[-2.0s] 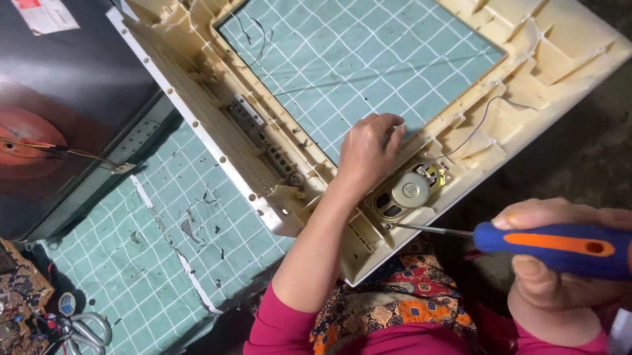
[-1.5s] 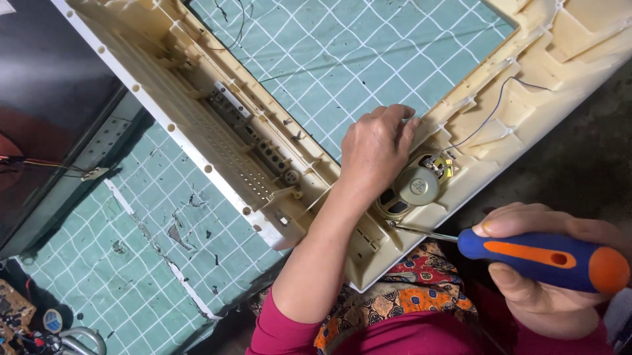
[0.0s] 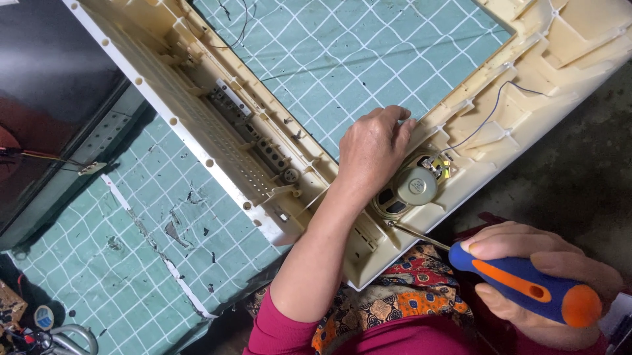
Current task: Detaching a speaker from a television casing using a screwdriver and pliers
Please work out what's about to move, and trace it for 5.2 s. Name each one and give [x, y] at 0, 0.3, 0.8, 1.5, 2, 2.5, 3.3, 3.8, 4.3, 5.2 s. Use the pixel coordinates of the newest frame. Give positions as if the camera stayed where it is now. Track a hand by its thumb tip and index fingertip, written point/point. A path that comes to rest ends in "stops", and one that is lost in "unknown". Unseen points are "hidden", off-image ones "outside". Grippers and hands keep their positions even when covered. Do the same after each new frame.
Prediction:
blue and orange screwdriver: [491, 270] [496, 273] [495, 270] [498, 268] [494, 250] [499, 222] [540, 244] [549, 235] [556, 222] [546, 273]
left hand: [407, 124]/[401, 119] [407, 126]/[400, 120] [405, 125]/[399, 119] [404, 124]/[398, 120] [404, 124]/[398, 119] [458, 200]/[475, 184] [469, 248]/[475, 229] [466, 244]/[482, 223] [467, 215]/[492, 186] [478, 187]/[489, 162]
right hand: [485, 301]/[531, 263] [494, 306]/[542, 268] [489, 301]/[547, 263] [495, 303]/[503, 252] [488, 272]/[486, 226] [489, 238]/[488, 208] [534, 280]/[543, 259] [530, 261]/[544, 255] [587, 265]/[602, 263] [557, 322]/[576, 317]

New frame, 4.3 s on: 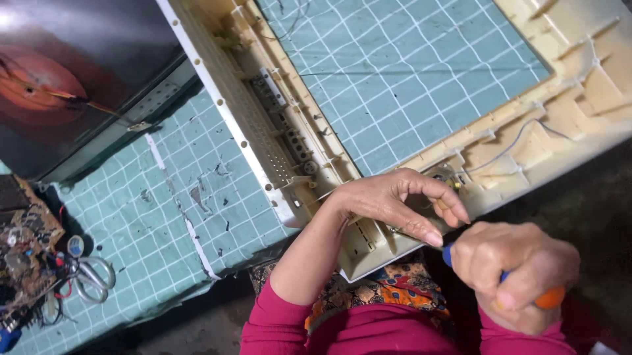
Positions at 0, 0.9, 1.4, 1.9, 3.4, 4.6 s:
blue and orange screwdriver: [484, 268] [461, 306] [434, 293] [455, 331] outside [431, 338]
left hand: [434, 244]/[461, 223] [450, 221]/[468, 200] [433, 163]/[443, 161] [434, 152]/[445, 148] [411, 303]/[422, 304] [422, 328]/[428, 295]
right hand: [496, 306]/[507, 307] [462, 343]/[470, 342] [449, 299]/[459, 308] outside/[480, 352] outside outside/[424, 325]

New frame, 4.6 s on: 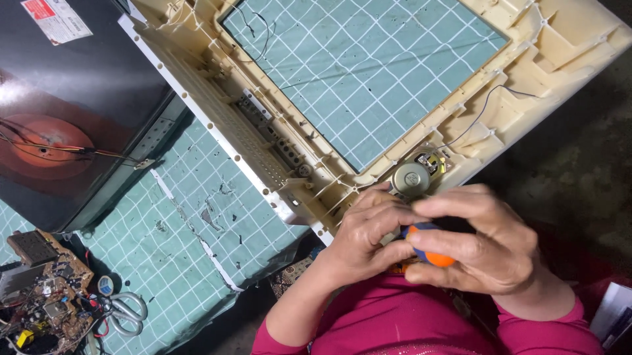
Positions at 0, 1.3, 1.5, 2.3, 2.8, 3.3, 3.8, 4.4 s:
blue and orange screwdriver: [423, 242] [422, 241] [422, 238] [415, 227] [417, 231] stops
left hand: [418, 248]/[419, 220] [428, 248]/[432, 216] [426, 245]/[426, 219] [418, 241]/[421, 212] [421, 246]/[422, 214] [416, 250]/[425, 217] stops
right hand: [404, 266]/[416, 231] [432, 268]/[434, 251] [426, 267]/[430, 236] [421, 255]/[436, 226] [425, 248]/[435, 234] [437, 255]/[437, 244] [427, 255]/[448, 223] [424, 251]/[440, 233]

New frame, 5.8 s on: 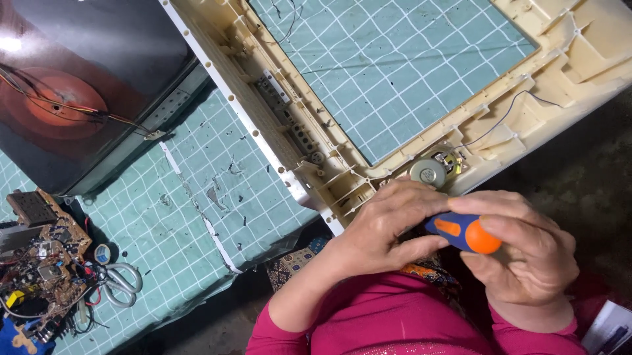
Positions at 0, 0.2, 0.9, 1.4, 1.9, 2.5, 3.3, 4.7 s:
right hand: [456, 251]/[481, 226] [450, 263]/[475, 227] [465, 250]/[479, 227] [463, 251]/[487, 232] [472, 251]/[494, 214] [459, 246]/[487, 210] [440, 237]/[469, 194] [448, 248]/[472, 233]

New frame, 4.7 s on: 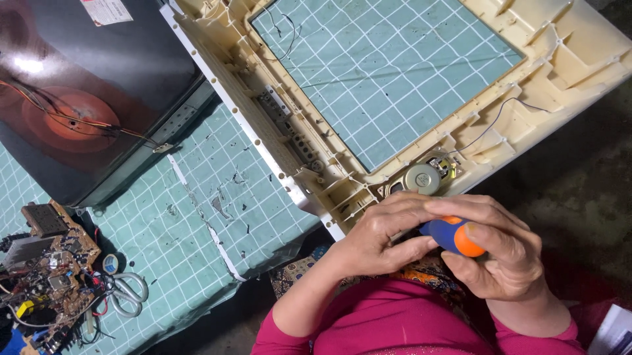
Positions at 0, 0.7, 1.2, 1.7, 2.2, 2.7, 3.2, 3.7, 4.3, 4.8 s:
blue and orange screwdriver: [437, 231] [427, 224] [422, 225] [428, 221] [488, 212] [533, 224] [541, 226] [532, 217] [545, 217] [574, 220]
left hand: [432, 245]/[443, 217] [436, 243]/[439, 207] [430, 243]/[433, 210] [431, 244]/[429, 208] [408, 205]/[409, 191] [394, 201]/[385, 203] [393, 202]/[387, 203] [391, 200]/[386, 208] [322, 117]/[325, 129] [321, 115]/[317, 118]
right hand: [440, 251]/[462, 231] [434, 249]/[457, 221] [431, 242]/[454, 217] [430, 235]/[451, 196] [481, 234]/[563, 194] [536, 241]/[561, 209] [566, 251]/[576, 210] [556, 237]/[569, 204] [593, 240]/[596, 204] [611, 232]/[617, 200]

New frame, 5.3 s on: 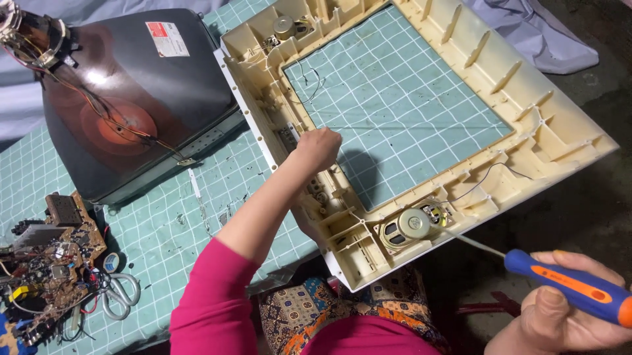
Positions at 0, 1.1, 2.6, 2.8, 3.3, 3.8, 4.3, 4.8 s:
blue and orange screwdriver: [533, 268] [386, 158] [369, 155] stops
oval speaker: [412, 226] [412, 226] [433, 199] [433, 220] [417, 227] [387, 261] [307, 298] [268, 289]
left hand: [327, 148]/[325, 151] [373, 274]/[375, 259] [370, 272]/[372, 261] [369, 273]/[372, 263] [366, 277]/[370, 256] [365, 294]/[376, 262] [305, 326]/[312, 303] [273, 302]/[266, 286]
right hand: [550, 284]/[605, 272] [389, 174]/[366, 167] [453, 230]/[451, 179] [451, 247]/[446, 198] [430, 231]/[434, 211] [384, 278]/[416, 250] [315, 310]/[307, 288] [284, 294]/[267, 269]

